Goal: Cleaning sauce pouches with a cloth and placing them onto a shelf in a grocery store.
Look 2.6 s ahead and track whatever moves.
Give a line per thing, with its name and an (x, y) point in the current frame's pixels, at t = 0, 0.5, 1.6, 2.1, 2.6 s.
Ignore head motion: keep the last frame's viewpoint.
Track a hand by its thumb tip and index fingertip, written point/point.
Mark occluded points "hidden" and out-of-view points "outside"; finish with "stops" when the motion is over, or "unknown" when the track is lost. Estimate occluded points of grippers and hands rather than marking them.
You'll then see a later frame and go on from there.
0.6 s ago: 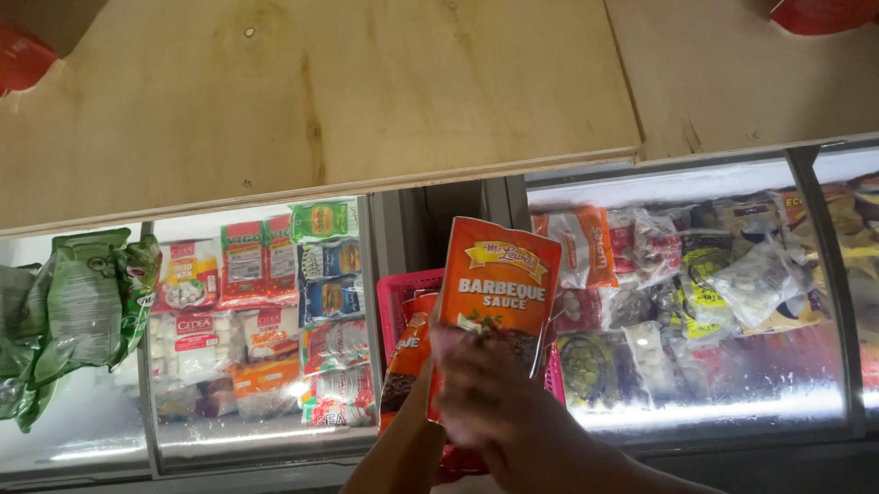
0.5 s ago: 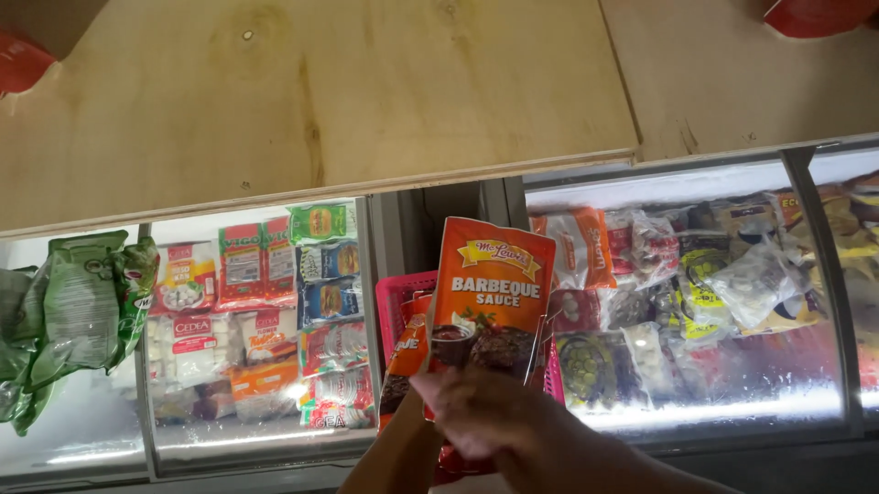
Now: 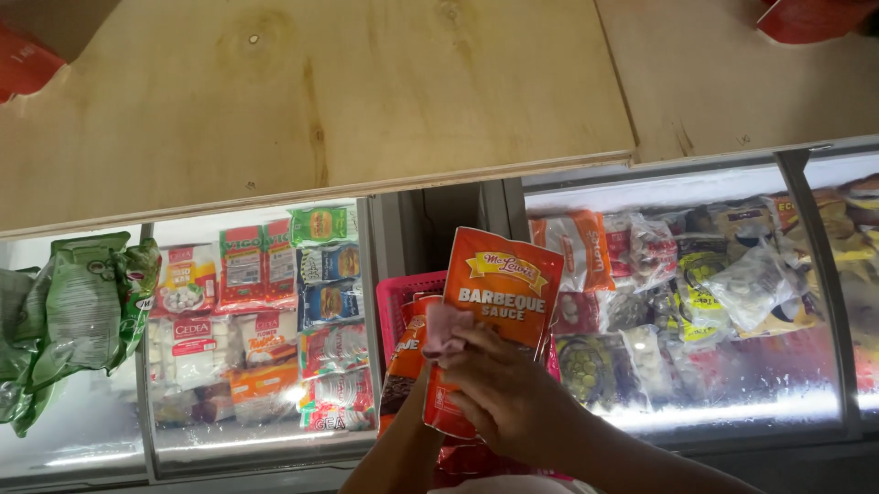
orange barbeque sauce pouch: (492, 333) (480, 316) (445, 314) (460, 318) (453, 317)
small pink cloth: (445, 331) (529, 227) (492, 402) hidden hidden
left hand: (419, 305)/(464, 292) (398, 307)/(444, 290) (388, 284)/(474, 266) (396, 281)/(465, 253) (382, 280)/(474, 246)
right hand: (449, 406)/(439, 383) (520, 282)/(506, 269) (504, 411)/(478, 396) (498, 382)/(493, 359) (485, 398)/(489, 376)

